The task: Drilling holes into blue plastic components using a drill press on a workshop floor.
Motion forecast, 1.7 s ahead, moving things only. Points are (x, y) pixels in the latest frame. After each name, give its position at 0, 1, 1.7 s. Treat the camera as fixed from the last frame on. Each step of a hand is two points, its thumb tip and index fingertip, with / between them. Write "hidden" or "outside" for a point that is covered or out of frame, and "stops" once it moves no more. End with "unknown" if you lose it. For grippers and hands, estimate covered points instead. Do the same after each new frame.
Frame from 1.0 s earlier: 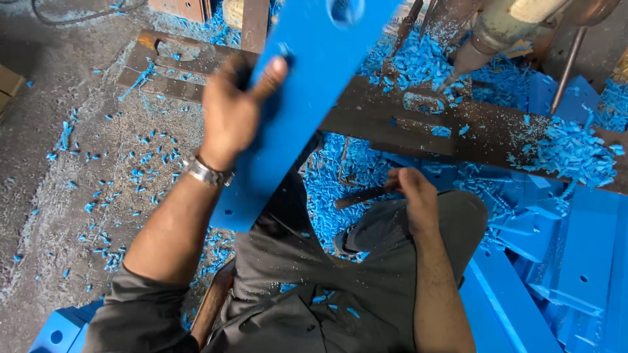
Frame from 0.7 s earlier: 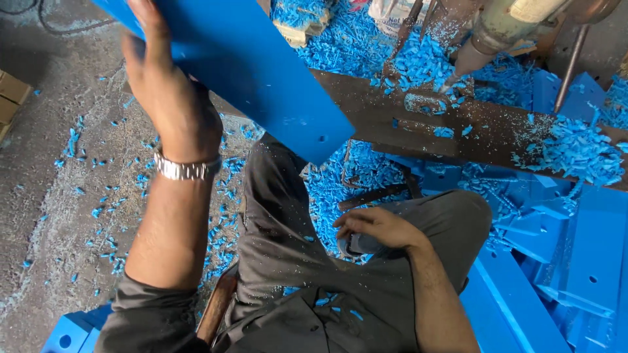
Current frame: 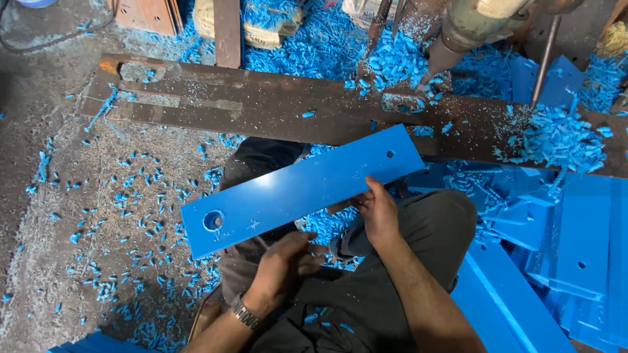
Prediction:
long blue plastic plate with holes: (302, 191) (292, 160) (342, 131)
left hand: (300, 237)/(314, 236) (329, 173)/(331, 118) (381, 146)/(379, 93)
right hand: (372, 179)/(362, 180) (409, 146)/(409, 119) (516, 114)/(530, 113)

